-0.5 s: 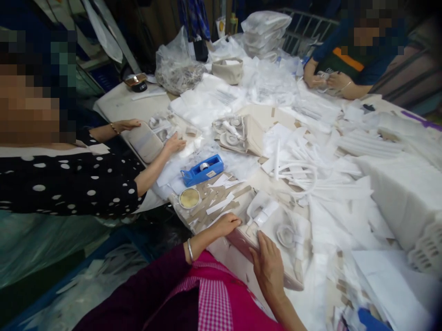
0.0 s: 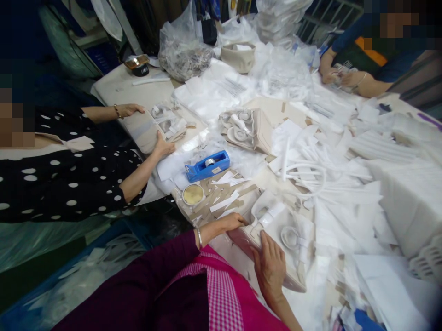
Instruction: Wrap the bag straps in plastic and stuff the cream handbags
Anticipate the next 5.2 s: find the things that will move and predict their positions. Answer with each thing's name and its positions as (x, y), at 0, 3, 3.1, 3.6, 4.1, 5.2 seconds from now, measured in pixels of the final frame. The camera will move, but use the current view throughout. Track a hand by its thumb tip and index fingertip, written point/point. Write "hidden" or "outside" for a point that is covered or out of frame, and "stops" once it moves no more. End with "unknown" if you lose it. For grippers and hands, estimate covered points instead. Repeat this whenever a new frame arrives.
cream handbag with foam wrap and coiled strap: (276, 237) (280, 245) (280, 245) (276, 237) (276, 238) (283, 242)
left hand: (243, 228)/(249, 228) (254, 228)/(258, 223) (254, 229)/(259, 223) (250, 227)/(257, 218) stops
right hand: (254, 247)/(262, 233) (304, 265)/(299, 248) (304, 265)/(298, 248) (295, 263)/(292, 254) (301, 257)/(293, 245) unknown

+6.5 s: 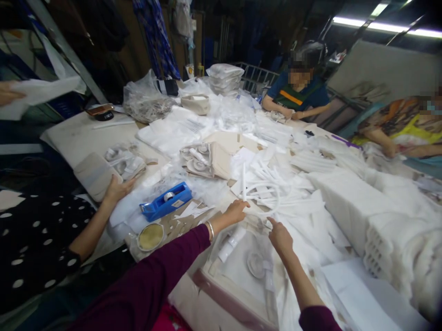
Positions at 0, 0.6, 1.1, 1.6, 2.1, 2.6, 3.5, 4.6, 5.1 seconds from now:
cream handbag with foam wrap and coiled strap: (243, 265) (244, 264) (243, 264) (242, 257) (242, 258) (238, 251) (243, 259) stops
left hand: (245, 215)/(251, 209) (255, 219)/(258, 212) (255, 217)/(252, 213) (249, 213)/(249, 214) (246, 216)/(246, 218) (212, 226)/(216, 228) (187, 209)/(194, 206) stops
right hand: (273, 233)/(267, 219) (264, 217)/(260, 211) (258, 210)/(257, 209) (246, 199)/(248, 207) (241, 196)/(245, 203) (252, 214)/(251, 220) (170, 291)/(183, 308) unknown

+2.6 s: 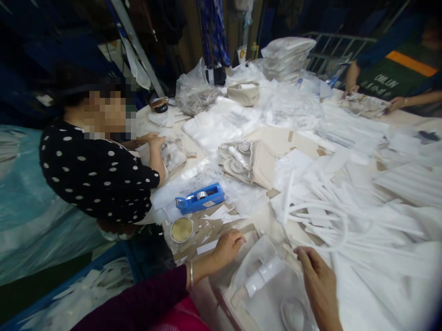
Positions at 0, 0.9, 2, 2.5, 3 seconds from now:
cream handbag with foam wrap and coiled strap: (271, 290) (277, 307) stops
left hand: (241, 241)/(245, 245) (217, 212)/(225, 209) (219, 213)/(224, 210) (217, 214)/(224, 212) (223, 246)/(234, 240)
right hand: (299, 250)/(296, 255) (188, 301)/(198, 324) unknown

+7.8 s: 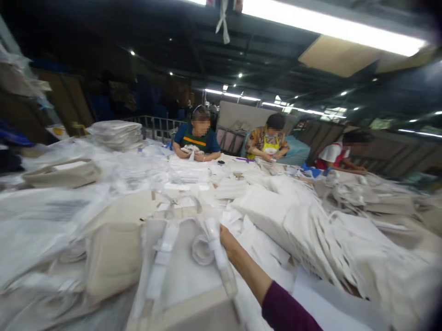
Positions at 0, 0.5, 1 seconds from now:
cream handbag with foam wrap and coiled strap: (185, 276) (183, 230) (183, 230)
right hand: (208, 230)/(205, 227) (204, 212)/(205, 209) (350, 295)/(343, 295)

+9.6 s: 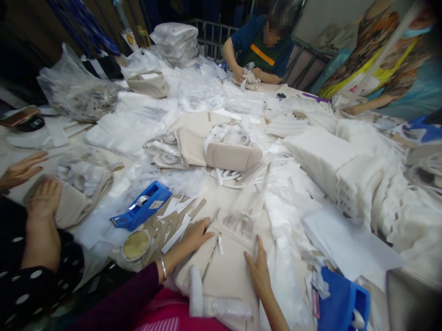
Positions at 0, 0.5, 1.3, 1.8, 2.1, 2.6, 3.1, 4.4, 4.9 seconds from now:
cream handbag with gold zipper: (224, 271) (231, 257) (231, 251) (231, 251) (230, 252) (231, 252) (234, 250) (243, 238) (240, 249)
left hand: (212, 233)/(211, 219) (219, 218)/(218, 208) (256, 202)/(260, 198) (249, 200)/(249, 198) (240, 198)/(242, 195) (212, 229)/(209, 222) (219, 241)/(214, 226) unknown
right hand: (248, 252)/(260, 237) (257, 234)/(264, 219) (252, 206)/(251, 202) (255, 204)/(257, 197) (258, 205)/(258, 200) (270, 269)/(270, 260) (263, 269)/(268, 258) (436, 253)/outside outside

